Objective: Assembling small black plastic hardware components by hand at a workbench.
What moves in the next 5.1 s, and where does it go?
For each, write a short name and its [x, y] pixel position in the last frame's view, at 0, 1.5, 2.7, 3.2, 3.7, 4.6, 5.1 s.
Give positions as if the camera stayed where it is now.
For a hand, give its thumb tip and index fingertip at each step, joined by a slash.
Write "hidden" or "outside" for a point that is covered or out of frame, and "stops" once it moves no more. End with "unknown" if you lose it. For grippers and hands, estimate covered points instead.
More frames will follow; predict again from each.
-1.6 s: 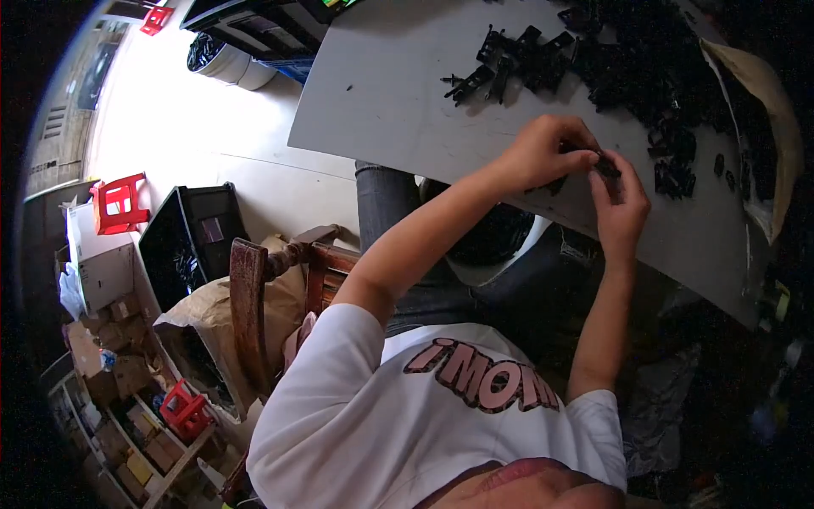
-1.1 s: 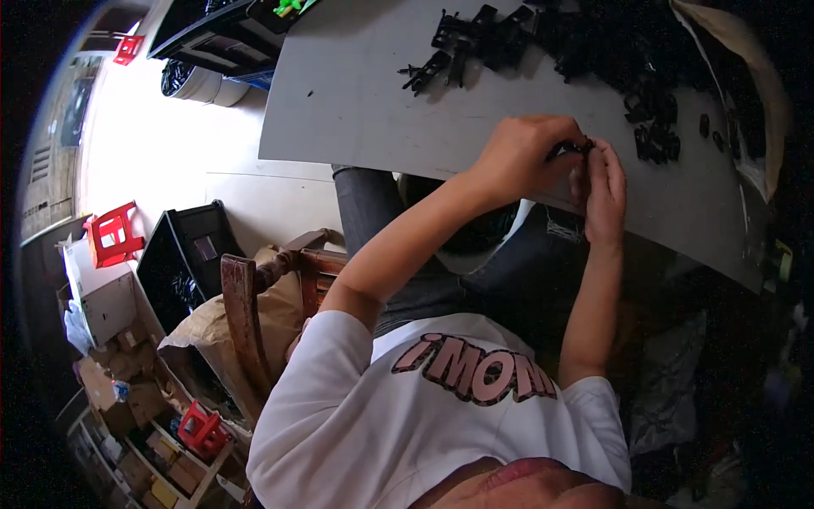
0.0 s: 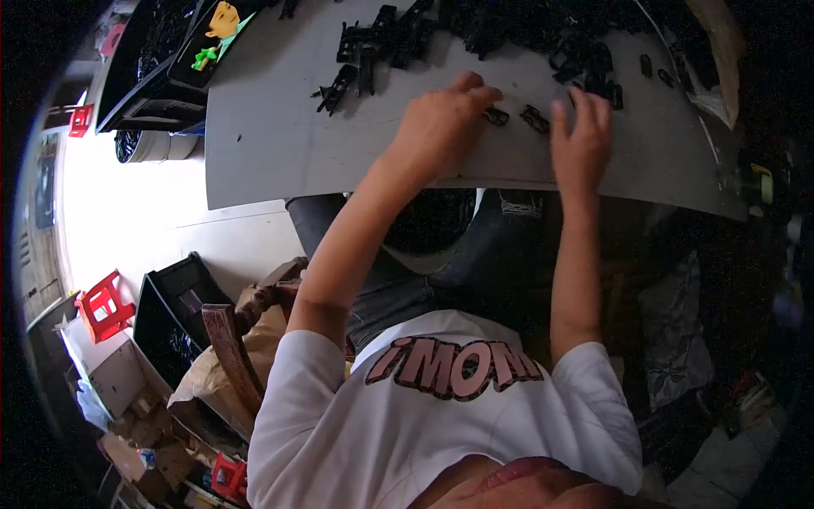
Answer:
long black plastic latch body: [337, 89] [443, 137] [426, 190] hidden hidden hidden hidden
long black plastic latch body: [366, 74] [366, 74] [366, 74] [374, 89] [401, 107] [454, 133] hidden
small black slotted clip: [534, 120] [534, 120] [534, 120] [534, 120] [491, 113] [480, 143] hidden
small black slotted clip: hidden [540, 123] [466, 198] hidden hidden hidden hidden
small black slotted clip: hidden [595, 129] [595, 129] [582, 145] hidden hidden hidden
left hand: [474, 109]/[479, 97] [443, 149]/[442, 126] [434, 196]/[442, 170] [353, 91]/[370, 67] [388, 122]/[387, 98] [455, 132]/[461, 118] [363, 48]/[369, 31]
right hand: [553, 102]/[566, 87] [530, 120]/[545, 98] [456, 207]/[465, 197] [579, 142]/[585, 126] [492, 122]/[495, 99] [466, 155]/[468, 150] [568, 59]/[568, 43]

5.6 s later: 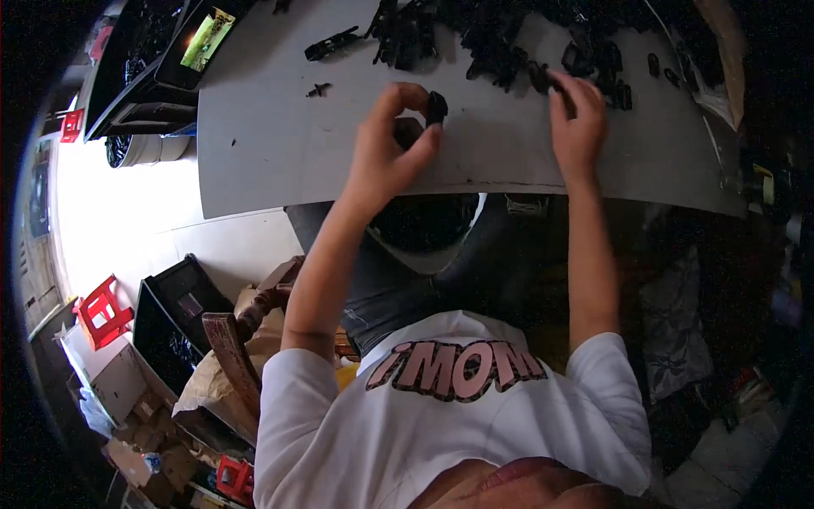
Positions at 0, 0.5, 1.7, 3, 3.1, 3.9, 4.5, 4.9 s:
long black plastic latch body: [435, 109] [438, 130] [452, 137] [441, 149] [442, 150] [453, 151] [448, 148] [433, 149]
small black slotted clip: hidden [534, 109] [500, 143] [500, 143] [500, 143] hidden hidden hidden
small black slotted clip: hidden hidden hidden [564, 134] [566, 134] [489, 151] [477, 157] [467, 161]
left hand: [432, 128]/[426, 101] [441, 135]/[444, 106] [454, 138]/[460, 119] [442, 160]/[451, 131] [443, 160]/[452, 132] [454, 162]/[465, 132] [455, 155]/[457, 130] [441, 150]/[451, 141]
right hand: [551, 91]/[549, 70] [547, 109]/[548, 91] [596, 124]/[589, 100] [577, 135]/[586, 130] [578, 135]/[588, 128] [494, 160]/[492, 133] [474, 160]/[477, 136] [453, 172]/[462, 171]

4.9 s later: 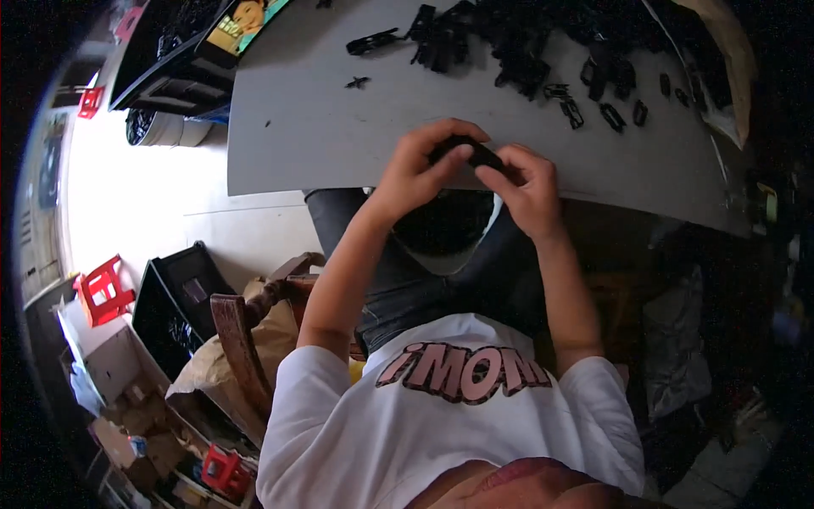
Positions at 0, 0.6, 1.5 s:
long black plastic latch body: [373, 42] [387, 45] [473, 148]
small black slotted clip: [572, 113] [562, 140] [549, 136]
small black slotted clip: [612, 117] [612, 117] [607, 139]
left hand: [472, 149]/[480, 143] [373, 57]/[375, 39] [471, 147]/[475, 139]
right hand: [479, 173]/[487, 173] [570, 132]/[567, 124] [609, 126]/[624, 126]

